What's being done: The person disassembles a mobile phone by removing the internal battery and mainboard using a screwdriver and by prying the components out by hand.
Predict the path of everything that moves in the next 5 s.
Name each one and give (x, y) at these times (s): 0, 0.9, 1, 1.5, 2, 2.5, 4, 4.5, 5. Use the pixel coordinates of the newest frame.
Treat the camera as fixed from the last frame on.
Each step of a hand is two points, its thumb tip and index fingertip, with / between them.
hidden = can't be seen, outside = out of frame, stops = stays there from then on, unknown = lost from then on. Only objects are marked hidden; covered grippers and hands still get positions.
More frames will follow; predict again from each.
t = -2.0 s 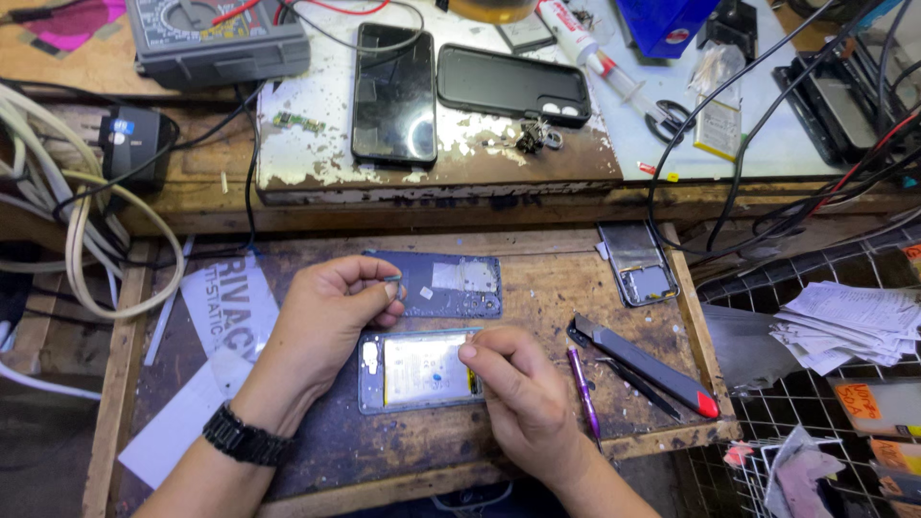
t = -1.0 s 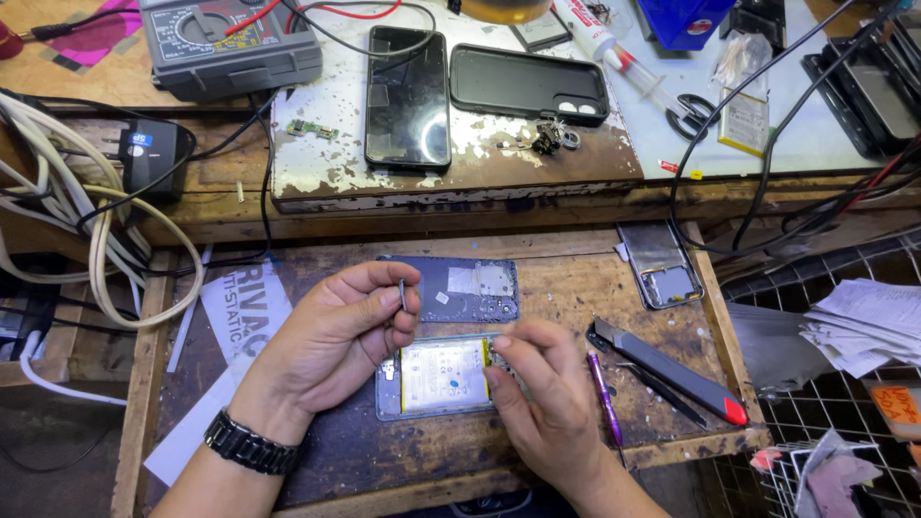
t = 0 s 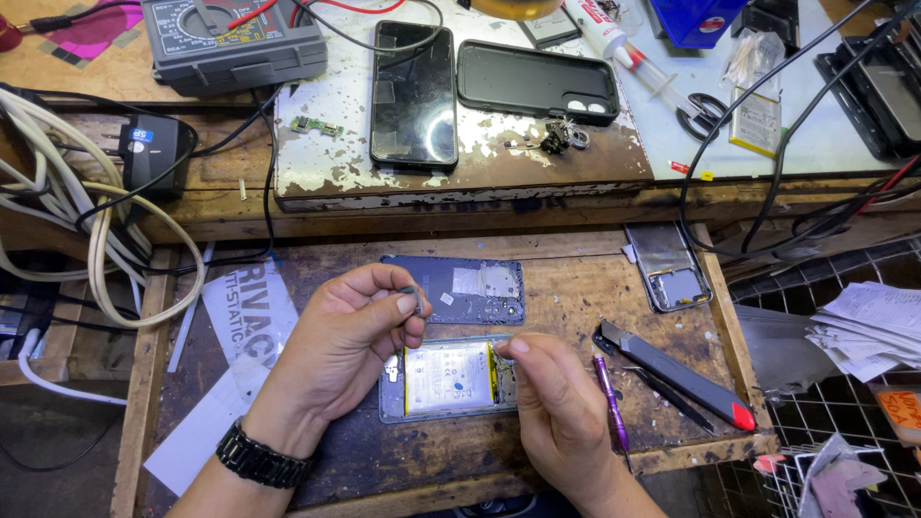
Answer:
silver precision screwdriver: (507, 360) (501, 362) (508, 373) (519, 360) (532, 352) (567, 350) (616, 337) (585, 335) (557, 333)
left hand: (406, 298)/(409, 287) (412, 295)/(417, 285) (412, 295)/(417, 285) (417, 300)/(421, 293) (421, 296)/(419, 274) (468, 356)/(462, 337) (457, 308)/(448, 306) (460, 313)/(457, 291) (470, 403)/(474, 345)
right hand: (510, 370)/(514, 336) (503, 377)/(504, 347) (500, 382)/(506, 353) (513, 363)/(513, 332) (520, 366)/(530, 322) (551, 366)/(595, 321) (596, 344)/(656, 307) (562, 351)/(612, 307) (535, 350)/(574, 306)

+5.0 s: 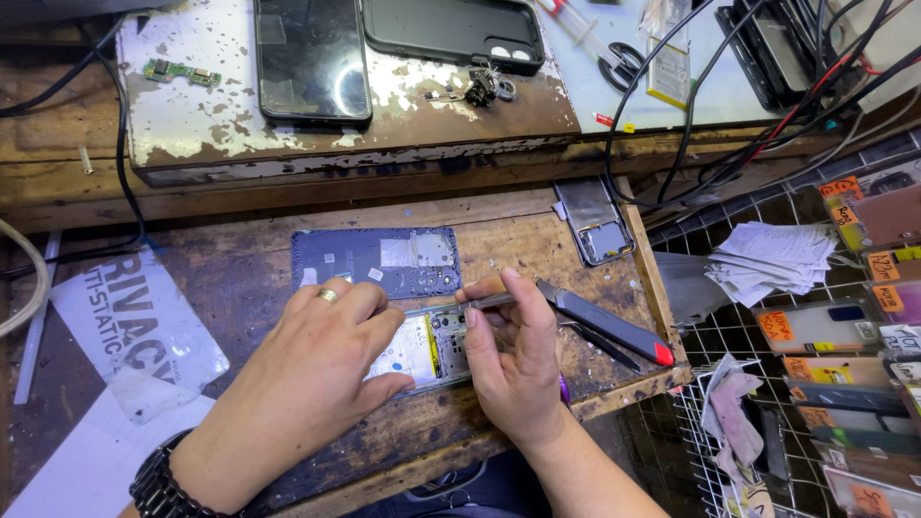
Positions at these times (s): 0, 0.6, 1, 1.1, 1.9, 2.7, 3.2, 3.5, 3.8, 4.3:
silver precision screwdriver: (491, 301) (476, 306) (461, 307) (452, 305) (471, 291) (461, 297) (465, 305) (494, 303) (503, 294) (490, 305)
right hand: (470, 321)/(507, 271) (461, 318)/(484, 282) (450, 315)/(458, 277) (438, 323)/(449, 285) (468, 287)/(475, 258) (459, 317)/(462, 264) (456, 321)/(472, 282) (480, 321)/(509, 272) (493, 311)/(522, 263) (475, 311)/(492, 281)

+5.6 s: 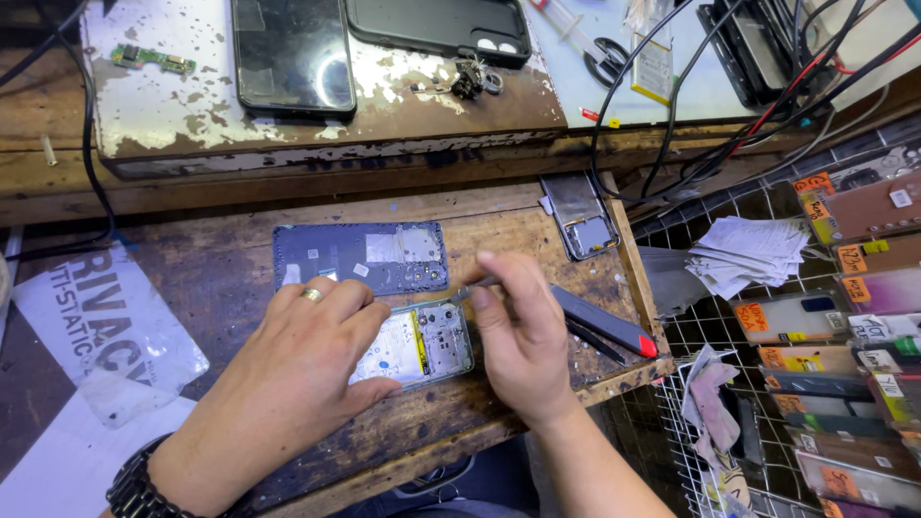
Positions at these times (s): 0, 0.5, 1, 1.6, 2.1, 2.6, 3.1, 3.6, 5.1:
silver precision screwdriver: (479, 283) (472, 294) (510, 293) (495, 300) (486, 297) (487, 296) (495, 292) (516, 300) (496, 312)
right hand: (473, 293)/(477, 251) (470, 308)/(477, 265) (501, 308)/(536, 259) (484, 307)/(506, 268) (482, 297)/(484, 261) (487, 309)/(486, 271) (480, 311)/(505, 265) (505, 314)/(550, 261) (477, 307)/(500, 275)

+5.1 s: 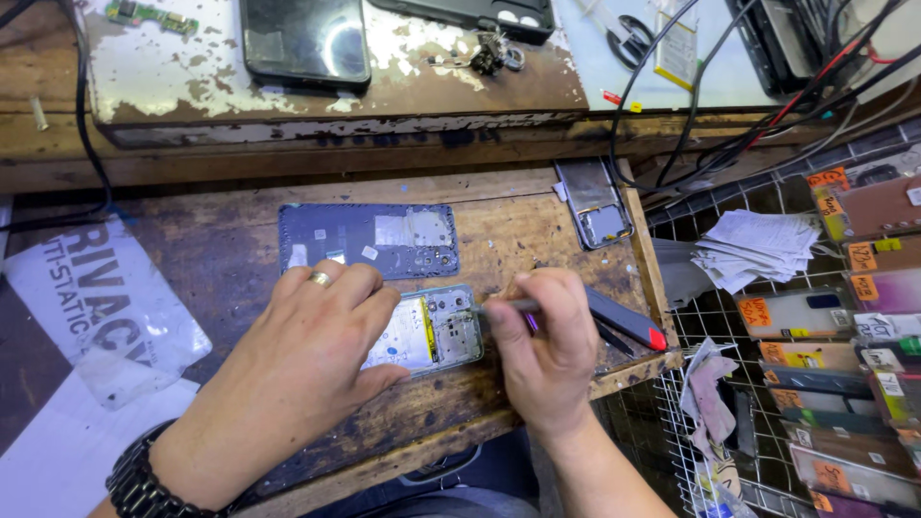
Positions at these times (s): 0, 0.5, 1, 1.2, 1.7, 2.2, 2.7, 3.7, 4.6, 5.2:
silver precision screwdriver: (514, 305) (495, 298) (495, 306) (496, 305) (532, 317) (513, 317) (503, 312) (506, 308) (530, 327) (500, 327)
right hand: (493, 298)/(521, 267) (482, 320)/(502, 271) (475, 324)/(504, 281) (476, 338)/(510, 282) (518, 330)/(576, 283) (505, 329)/(541, 300) (503, 311)/(515, 284) (516, 320)/(523, 280) (519, 342)/(570, 297) (499, 334)/(511, 306)

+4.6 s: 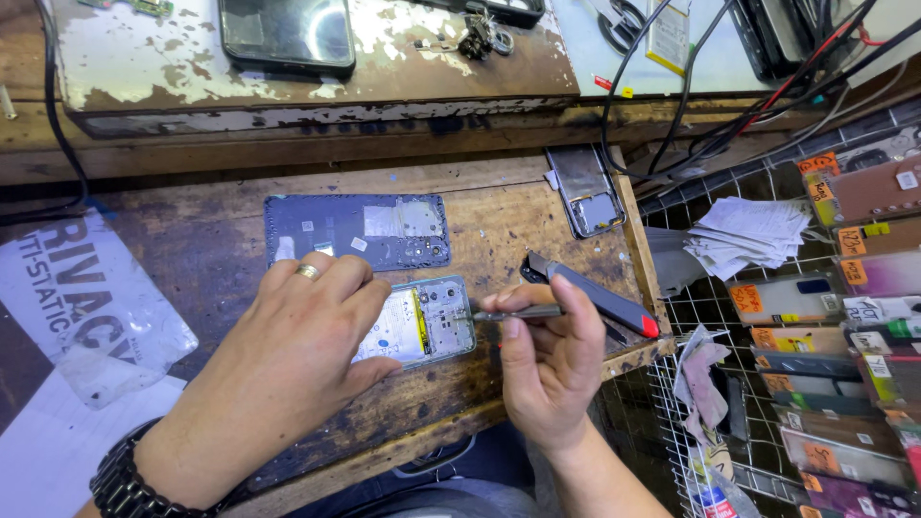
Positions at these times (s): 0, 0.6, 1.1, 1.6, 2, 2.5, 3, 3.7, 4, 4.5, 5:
silver precision screwdriver: (520, 314) (490, 315) (480, 321) (489, 316) (493, 313) (490, 321) (528, 332) (493, 326) (502, 328) (496, 323) (504, 321)
left hand: (390, 374)/(381, 305) (388, 374)/(380, 310) (392, 371)/(384, 302) (390, 371)/(387, 297) (389, 373)/(381, 306) (390, 373)/(383, 304) (393, 371)/(389, 297) (390, 371)/(386, 298) (392, 370)/(391, 291) stops
right hand: (510, 329)/(559, 282) (489, 322)/(500, 293) (471, 335)/(497, 303) (480, 329)/(511, 295) (490, 333)/(508, 283) (477, 347)/(504, 304) (525, 343)/(571, 306) (496, 329)/(515, 306) (497, 338)/(528, 310) (515, 325)/(534, 304) (511, 327)/(527, 297)

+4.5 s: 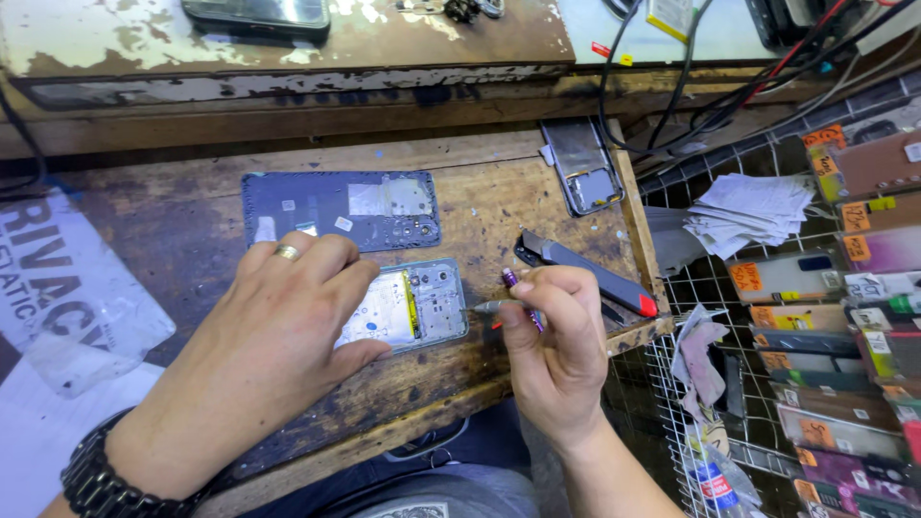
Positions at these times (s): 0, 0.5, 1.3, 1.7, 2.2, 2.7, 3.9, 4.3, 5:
silver precision screwdriver: (488, 308) (496, 305) (503, 305) (537, 319) (529, 329) (490, 338) (507, 330) (516, 325) (487, 335)
right hand: (508, 309)/(527, 287) (504, 312)/(520, 280) (486, 318)/(527, 278) (514, 336)/(588, 282) (502, 344)/(558, 300) (490, 345)/(512, 323) (510, 348)/(524, 309) (511, 341)/(535, 289) (478, 349)/(524, 308)

